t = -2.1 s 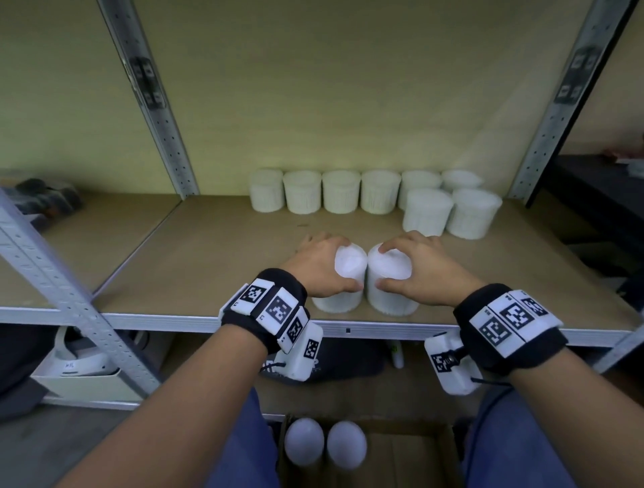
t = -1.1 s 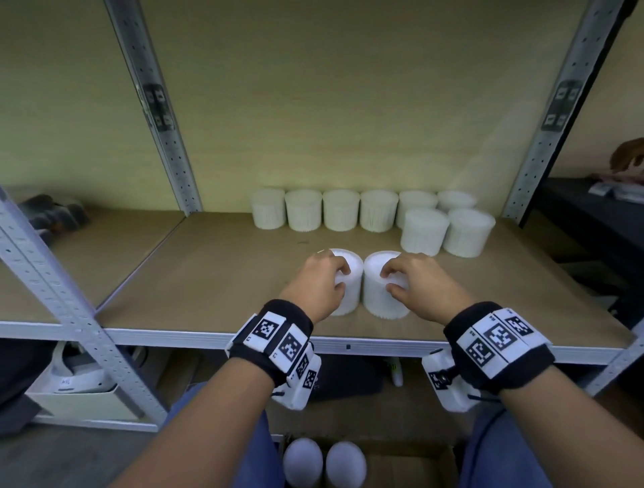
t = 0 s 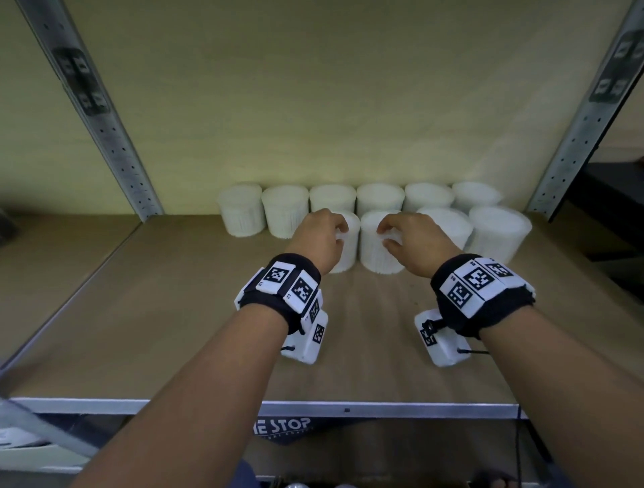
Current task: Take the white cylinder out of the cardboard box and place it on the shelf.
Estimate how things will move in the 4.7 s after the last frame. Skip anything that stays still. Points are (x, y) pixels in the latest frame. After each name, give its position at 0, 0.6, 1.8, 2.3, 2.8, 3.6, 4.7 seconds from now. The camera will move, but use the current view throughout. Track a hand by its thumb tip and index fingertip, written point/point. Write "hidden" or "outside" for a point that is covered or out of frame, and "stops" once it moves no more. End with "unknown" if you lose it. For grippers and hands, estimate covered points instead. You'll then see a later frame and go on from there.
white cylindrical tub: outside outside outside outside outside (316, 463) (297, 379)
white cylindrical tub: outside outside outside outside outside (353, 473) (372, 375)
left hand: (339, 235)/(345, 224) (348, 242)/(345, 219) (297, 487)/(296, 452) outside/(302, 481) outside outside/(312, 446) (314, 442)/(298, 338)
right hand: (387, 238)/(380, 230) (387, 250)/(383, 225) outside/(351, 461) outside/(344, 470) outside outside/(341, 458) (356, 463)/(347, 352)

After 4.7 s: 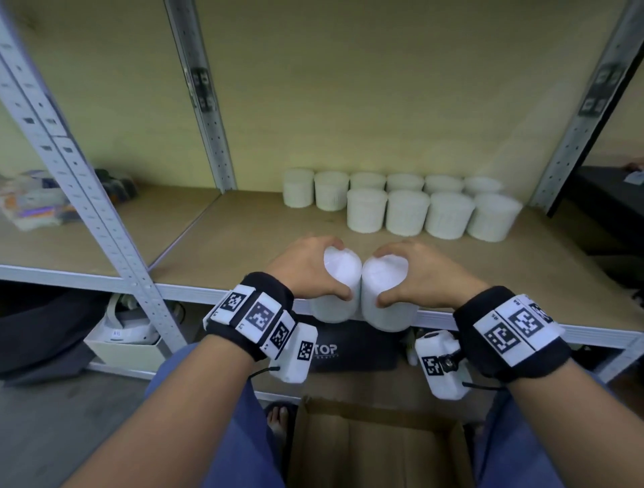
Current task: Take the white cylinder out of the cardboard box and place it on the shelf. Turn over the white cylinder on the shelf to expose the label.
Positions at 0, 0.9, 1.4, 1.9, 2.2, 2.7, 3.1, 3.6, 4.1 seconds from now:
white cylindrical tub: (337, 285) (340, 270) (324, 257) (294, 227) (292, 215) (295, 207) (295, 207) (284, 205) (284, 205)
white cylindrical tub: (387, 291) (383, 274) (361, 256) (325, 222) (320, 210) (322, 204) (324, 201) (341, 198) (341, 198)
left hand: (351, 295)/(343, 247) (345, 265)/(346, 252) (323, 250)/(327, 240) (292, 220)/(297, 214) (290, 206)/(294, 202) (294, 199)/(298, 194) (299, 199)/(298, 189) (373, 179)/(369, 167) (464, 186)/(457, 173)
right hand: (375, 304)/(373, 256) (390, 276)/(382, 261) (369, 259)/(362, 247) (331, 223)/(326, 213) (325, 210)/(320, 201) (327, 203)/(322, 195) (330, 200)/(328, 184) (412, 175)/(409, 167) (507, 184)/(506, 177)

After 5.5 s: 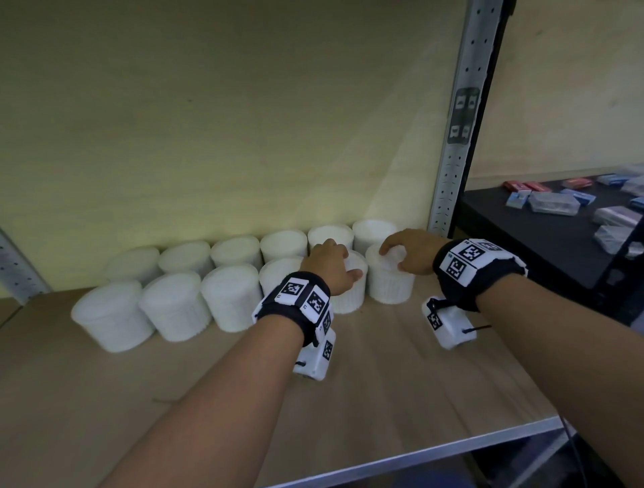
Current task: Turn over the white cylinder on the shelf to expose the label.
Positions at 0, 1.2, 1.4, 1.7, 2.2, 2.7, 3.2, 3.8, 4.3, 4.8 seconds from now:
left hand: (360, 270)/(344, 252) (360, 271)/(345, 252) (360, 271)/(345, 253) (360, 271)/(345, 253) (360, 271)/(345, 253) (360, 271)/(345, 253) (360, 271)/(345, 253) (361, 272)/(347, 253) (333, 270)/(356, 250) (361, 269)/(343, 252)
right hand: (402, 262)/(380, 253) (374, 254)/(386, 238) (371, 261)/(387, 245) (379, 264)/(380, 245) (376, 256)/(397, 240) (390, 255)/(384, 241) (370, 259)/(391, 246) (389, 268)/(380, 250) (387, 269)/(380, 249) (387, 268)/(382, 244)

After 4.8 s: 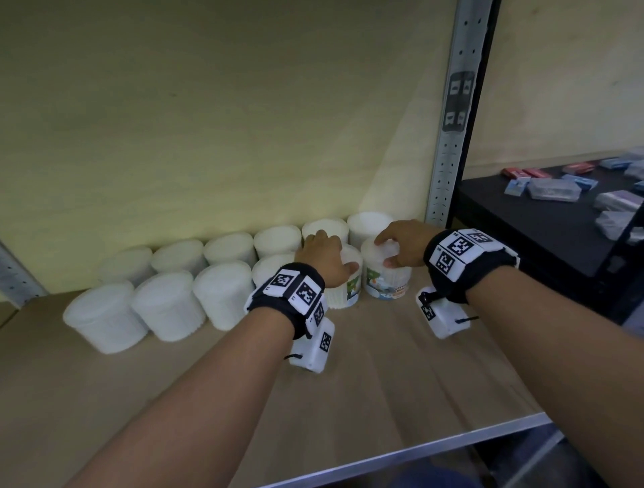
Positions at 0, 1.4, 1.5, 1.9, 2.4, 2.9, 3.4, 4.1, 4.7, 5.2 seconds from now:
white cylindrical tub with label: (268, 271) (268, 271) (268, 271) (268, 271) (268, 271) (268, 271) (268, 271) (268, 271) (268, 271) (277, 287)
white cylindrical tub with label: (342, 279) (341, 279) (341, 280) (342, 278) (356, 308) (387, 376) (390, 385) (382, 387) stops
white cylindrical tub with label: (385, 270) (387, 268) (386, 271) (387, 269) (407, 301) (457, 371) (463, 378) (434, 407) stops
left hand: (356, 263)/(337, 246) (351, 261)/(335, 243) (351, 263)/(335, 245) (352, 262)/(337, 244) (369, 292)/(354, 270) (406, 361)/(383, 326) (412, 370)/(387, 336) (349, 338)/(336, 303) (232, 270)/(227, 253) (236, 279)/(229, 261)
right hand: (382, 261)/(377, 237) (383, 261)/(377, 238) (382, 263)/(377, 239) (380, 261)/(380, 238) (399, 293)/(398, 263) (448, 364)/(437, 319) (453, 372)/(443, 325) (393, 334)/(388, 306) (264, 268)/(278, 253) (257, 276)/(279, 251)

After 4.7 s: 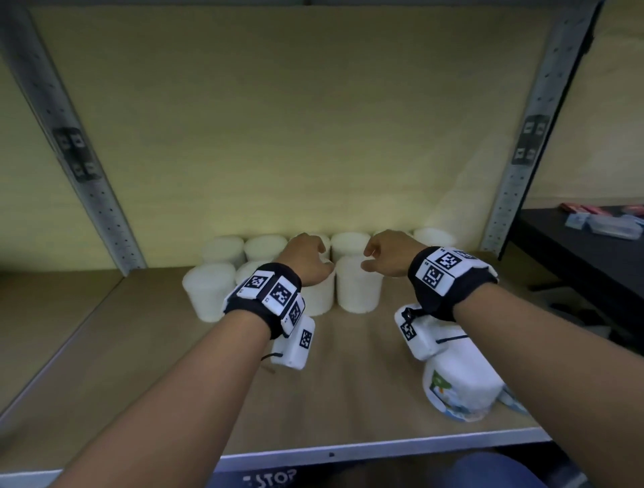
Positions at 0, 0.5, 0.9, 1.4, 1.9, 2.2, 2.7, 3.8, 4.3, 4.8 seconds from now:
left hand: (333, 263)/(323, 248) (325, 272)/(314, 256) stops
right hand: (359, 264)/(365, 254) (342, 272)/(358, 253) (344, 272)/(356, 252) (358, 276)/(344, 256) (347, 273)/(356, 255) (351, 276)/(351, 253) (346, 272)/(349, 250) (341, 272)/(354, 253) (354, 277)/(346, 254) (340, 270)/(355, 251)

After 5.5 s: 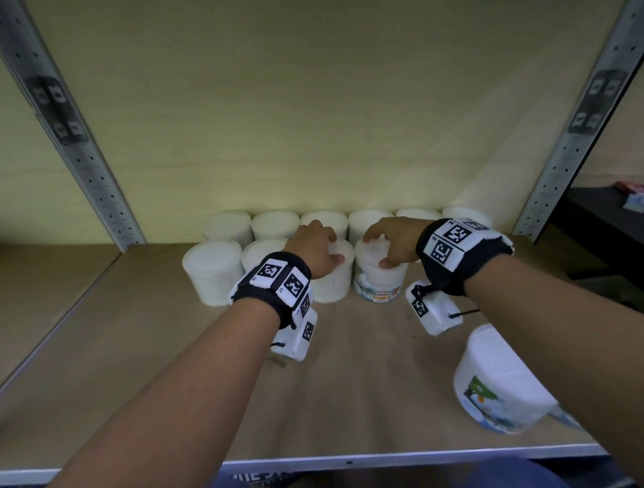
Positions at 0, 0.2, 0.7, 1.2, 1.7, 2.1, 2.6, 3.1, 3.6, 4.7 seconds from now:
white cylindrical tub with label: (332, 274) (332, 274) (332, 273) (333, 274) (333, 273) (334, 273) (329, 272) (331, 273) (330, 273) (331, 295)
white cylindrical tub with label: (379, 271) (379, 271) (379, 271) (380, 271) (380, 271) (380, 271) (380, 272) (379, 271) (380, 271) (383, 294)
left hand: (343, 256)/(333, 237) (342, 256)/(333, 238) (325, 255)/(344, 238) (345, 255)/(325, 236) (328, 255)/(342, 235) (348, 254)/(326, 236) (333, 257)/(340, 235) (343, 256)/(331, 235) (343, 255)/(335, 232) (341, 281)/(334, 257)
right hand: (379, 263)/(366, 235) (379, 263)/(367, 235) (378, 263)/(368, 232) (377, 262)/(368, 230) (378, 262)/(367, 231) (378, 262)/(367, 231) (378, 261)/(367, 230) (378, 263)/(367, 232) (378, 262)/(367, 232) (382, 288)/(371, 251)

